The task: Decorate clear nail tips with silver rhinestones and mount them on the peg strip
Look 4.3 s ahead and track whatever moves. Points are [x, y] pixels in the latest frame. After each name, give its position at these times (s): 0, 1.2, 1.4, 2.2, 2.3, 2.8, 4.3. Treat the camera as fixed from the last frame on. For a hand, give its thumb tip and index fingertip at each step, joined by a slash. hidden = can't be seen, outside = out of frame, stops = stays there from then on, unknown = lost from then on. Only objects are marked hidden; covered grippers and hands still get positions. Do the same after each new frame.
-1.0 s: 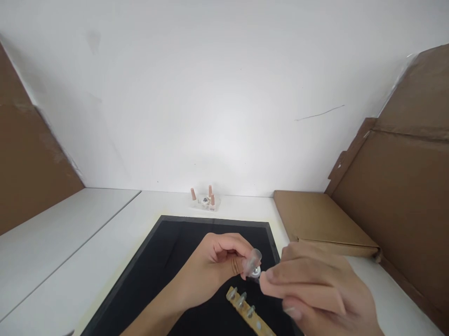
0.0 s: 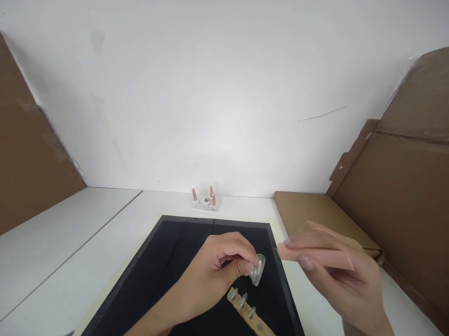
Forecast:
peach-handled nail brush: [314, 256] [303, 252] [313, 273] [301, 275] [301, 267] [299, 270] [302, 250]
clear nail tip on metal stand: [257, 270] [262, 278] [264, 273] [270, 275] [270, 278] [270, 276] [270, 286]
left hand: [254, 260]/[264, 275] [255, 264]/[270, 282] [254, 262]/[267, 281] [255, 268]/[271, 285] [256, 269]/[272, 287] [256, 269]/[272, 286] [252, 271]/[272, 290]
right hand: [291, 256]/[286, 263] [288, 250]/[287, 263] [286, 269]/[289, 287] [281, 275]/[285, 293] [283, 266]/[286, 283] [280, 272]/[286, 291] [287, 249]/[286, 260]

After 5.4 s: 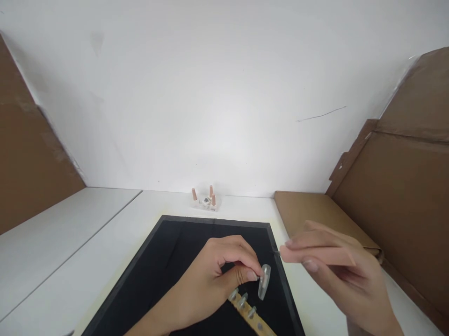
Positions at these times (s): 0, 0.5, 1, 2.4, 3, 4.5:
peach-handled nail brush: [314, 255] [312, 258] [311, 270] [316, 256] [315, 254] [303, 236]
clear nail tip on metal stand: [264, 281] [262, 278] [261, 276] [254, 272] [250, 266] [250, 297]
left hand: [256, 268]/[268, 285] [256, 266]/[267, 283] [257, 265]/[265, 283] [258, 264]/[262, 277] [257, 258]/[260, 270] [261, 297]/[255, 307]
right hand: [298, 262]/[287, 267] [293, 263]/[286, 270] [288, 273]/[281, 276] [297, 257]/[290, 264] [301, 258]/[287, 268] [299, 229]/[289, 229]

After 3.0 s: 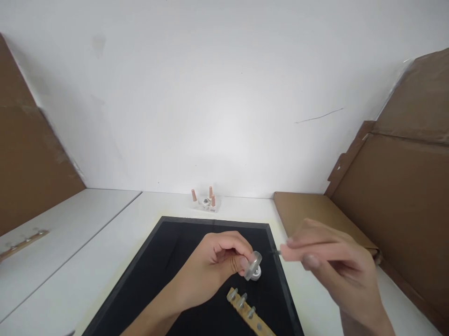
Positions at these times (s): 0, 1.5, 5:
peach-handled nail brush: [314, 252] [303, 236] hidden
clear nail tip on metal stand: [253, 265] [244, 273] [263, 325]
clear nail tip on metal stand: hidden outside [295, 332]
left hand: [259, 257]/[262, 268] [263, 295]/[257, 305] outside/[290, 331]
right hand: [302, 256]/[288, 266] [299, 229]/[289, 229] unknown

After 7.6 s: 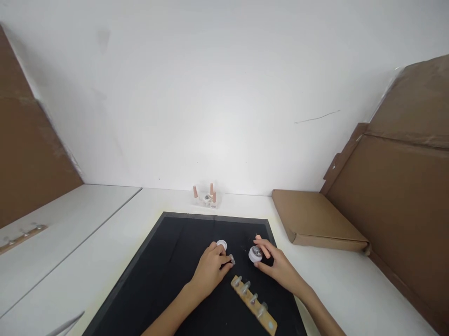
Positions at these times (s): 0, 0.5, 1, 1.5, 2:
peach-handled nail brush: [262, 246] [276, 218] [278, 206] [268, 199] [292, 200]
small white jar with silver contents: [255, 254] [259, 227] [258, 215] [252, 210] [240, 205]
left hand: [229, 262]/[233, 263] [217, 240]/[225, 231] [252, 209]/[255, 201] [259, 206]/[259, 199] [237, 186]/[249, 201]
right hand: [254, 258]/[252, 244] [261, 242]/[258, 218] [264, 223]/[259, 205] [255, 209]/[251, 197] [282, 209]/[272, 194]

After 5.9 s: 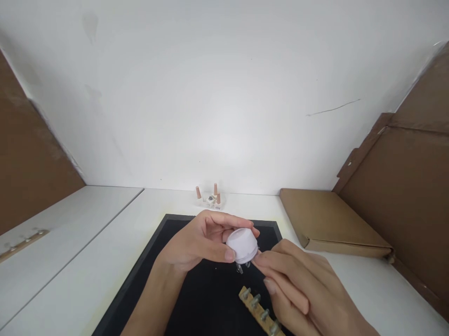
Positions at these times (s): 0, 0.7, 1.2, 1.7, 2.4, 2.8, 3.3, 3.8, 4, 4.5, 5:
peach-handled nail brush: [281, 282] [302, 264] [307, 266] [301, 270] [303, 277] [302, 282] [297, 285] [311, 272] [308, 261] [316, 246] [336, 253]
small white jar with silver contents: [242, 245] [239, 244] [239, 237] [240, 237] [240, 241] [240, 241] [239, 240] [238, 234] [238, 234] [239, 225] [260, 235]
left hand: [240, 262]/[252, 228] [230, 257]/[247, 224] [232, 244]/[248, 218] [231, 243]/[248, 220] [231, 237]/[250, 226] [234, 231]/[251, 231] [235, 224]/[254, 233] [233, 218]/[248, 228] [233, 219]/[248, 227] [237, 225]/[243, 210] [262, 244]/[260, 222]
right hand: [274, 274]/[254, 269] [297, 257]/[278, 254] [301, 264]/[283, 254] [291, 271]/[274, 261] [289, 275]/[277, 281] [290, 279]/[276, 286] [292, 282]/[273, 294] [300, 271]/[287, 278] [308, 255]/[287, 253] [317, 232]/[295, 235] [340, 237]/[312, 240]

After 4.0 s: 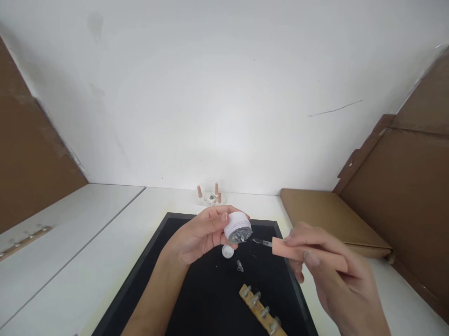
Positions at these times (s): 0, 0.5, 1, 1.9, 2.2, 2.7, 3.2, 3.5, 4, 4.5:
peach-handled nail brush: [304, 254] [313, 240] [331, 247] [369, 260] [408, 272] [408, 272] [408, 274] [388, 267] [361, 254] [308, 249]
clear nail tip on metal stand: [240, 266] [240, 266] [240, 266] [240, 266] [240, 266] [240, 266] [242, 268] [242, 238] [268, 230] [260, 232]
small white jar with silver contents: [238, 228] [240, 220] [259, 232] [268, 270] [271, 272] stops
left hand: [234, 214]/[248, 223] [237, 220]/[243, 207] [261, 241]/[259, 220] [275, 269]/[274, 258] [252, 266]/[266, 244] [234, 280]/[237, 271] [239, 273]/[245, 278] [249, 241]/[249, 249] [285, 246]/[272, 240] [263, 243]/[260, 243]
right hand: [304, 249]/[284, 246] [314, 227]/[293, 230] [336, 232]/[309, 235] [377, 249]/[344, 246] [414, 256]/[373, 251] [411, 258]/[373, 257] [409, 259]/[368, 257] [377, 249]/[351, 252] [355, 245]/[330, 243] [303, 246]/[290, 245]

